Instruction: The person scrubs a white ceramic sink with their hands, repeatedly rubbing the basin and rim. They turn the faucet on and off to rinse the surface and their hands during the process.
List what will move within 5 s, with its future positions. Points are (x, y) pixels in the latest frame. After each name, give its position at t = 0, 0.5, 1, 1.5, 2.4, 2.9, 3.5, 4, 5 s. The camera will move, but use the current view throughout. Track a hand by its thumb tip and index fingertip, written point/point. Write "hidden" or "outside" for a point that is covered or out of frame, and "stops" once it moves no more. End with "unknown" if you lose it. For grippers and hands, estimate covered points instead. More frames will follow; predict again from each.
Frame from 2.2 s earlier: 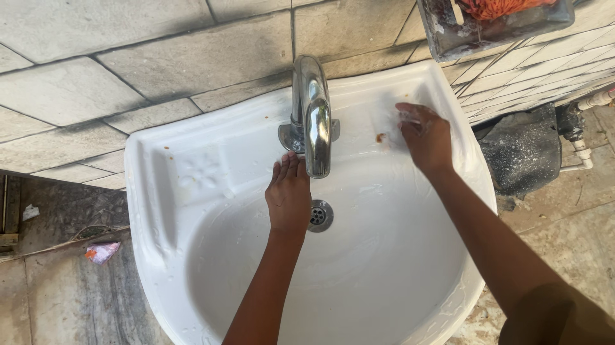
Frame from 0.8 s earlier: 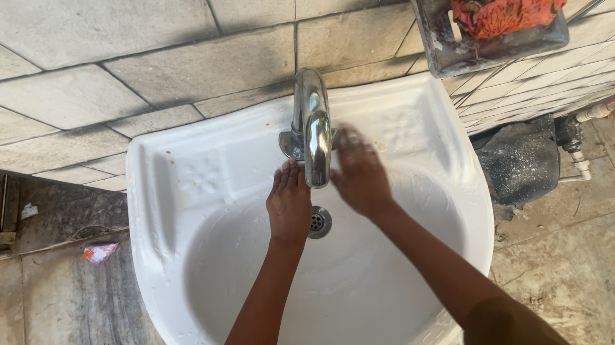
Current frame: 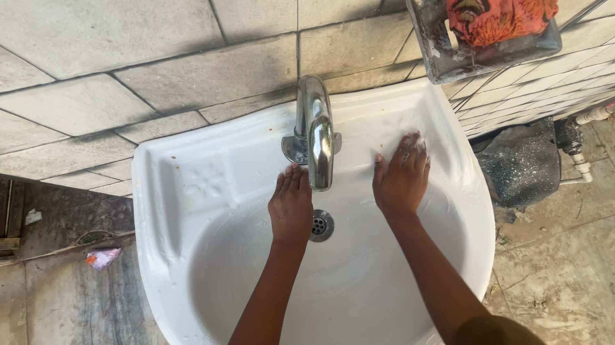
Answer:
left hand: (303, 185)/(303, 172) (202, 231)/(199, 222) (171, 230)/(139, 210) (145, 233)/(142, 206) outside/(52, 304) outside/(86, 297) (162, 293)/(149, 269) (175, 290)/(150, 270) (210, 282)/(147, 271)
right hand: (380, 156)/(410, 134) (248, 192)/(259, 165) (193, 210)/(201, 173) (173, 251)/(176, 210) (139, 284)/(137, 245) (140, 278)/(124, 247) (158, 234)/(146, 209) (156, 244)/(149, 222) (169, 185)/(153, 157)

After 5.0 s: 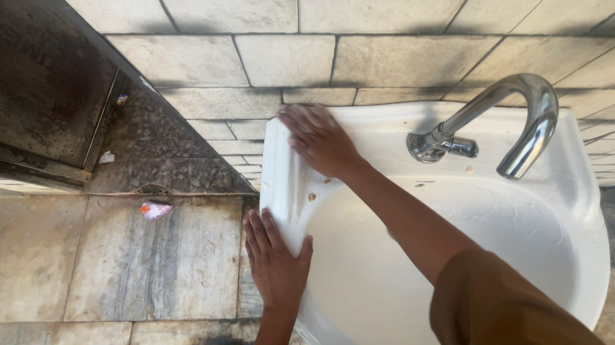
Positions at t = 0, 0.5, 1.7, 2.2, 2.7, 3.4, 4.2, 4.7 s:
left hand: (309, 236)/(260, 210) (308, 238)/(258, 210) (213, 258)/(226, 230) (218, 287)/(227, 261) (240, 281)/(245, 257) (263, 269)/(260, 244) (350, 310)/(345, 306) outside/(367, 344)
right hand: (292, 140)/(285, 112) (317, 145)/(311, 115) (260, 259)/(250, 235) (265, 257)/(280, 221) (267, 289)/(277, 248) (286, 312)/(302, 272) outside/(424, 328) outside/(408, 332)

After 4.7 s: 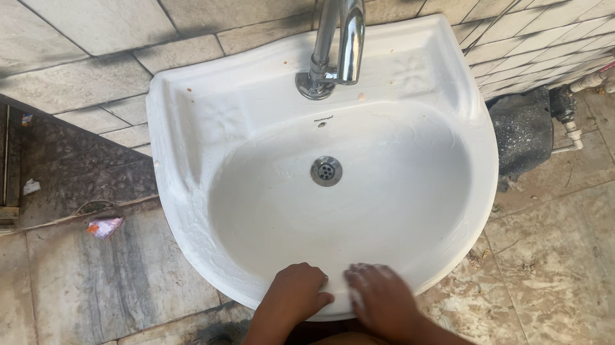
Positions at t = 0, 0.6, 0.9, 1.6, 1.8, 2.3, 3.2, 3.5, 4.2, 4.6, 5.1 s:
left hand: (332, 301)/(319, 292) (426, 285)/(404, 247) (464, 232)/(441, 202) (481, 206)/(459, 177) (485, 206)/(462, 176) (486, 204)/(460, 175) (295, 146)/(296, 138) (265, 183)/(263, 174) (285, 204)/(282, 196) (328, 207)/(318, 196) (356, 202)/(342, 193)
right hand: (366, 293)/(360, 271) (455, 211)/(441, 203) (456, 177)/(468, 139) (452, 64)/(462, 37) (454, 117)/(480, 85) (446, 95)/(471, 69) (356, 113)/(376, 87) (299, 194)/(304, 165) (329, 228)/(306, 209) (403, 248)/(384, 233) (409, 187)/(395, 164)

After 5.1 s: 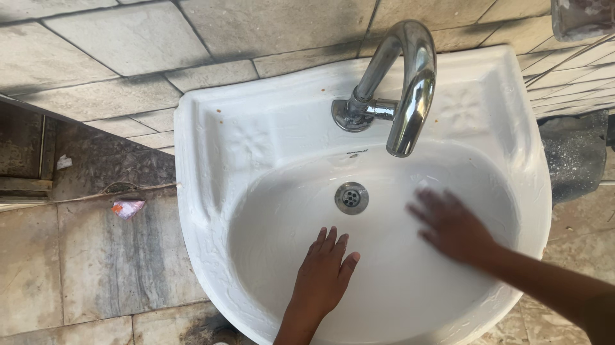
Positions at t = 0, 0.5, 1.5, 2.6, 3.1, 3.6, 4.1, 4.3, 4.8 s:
chrome faucet knob: (385, 110) (385, 110) (385, 110) hidden hidden (399, 112) (395, 116) (397, 117) hidden
left hand: (355, 254)/(342, 237) (273, 235)/(276, 214) (374, 138)/(345, 100) (383, 137)/(342, 102) (391, 138)/(343, 104) (386, 147)/(342, 106) (370, 143)/(344, 105) (372, 145)/(344, 106) (375, 141)/(345, 104)
right hand: (417, 235)/(406, 206) (265, 190)/(269, 168) (384, 124)/(389, 93) (397, 149)/(395, 138) (411, 161)/(396, 149) (394, 114)/(394, 113) (376, 129)/(380, 137) (385, 114)/(380, 120) (401, 151)/(395, 143)

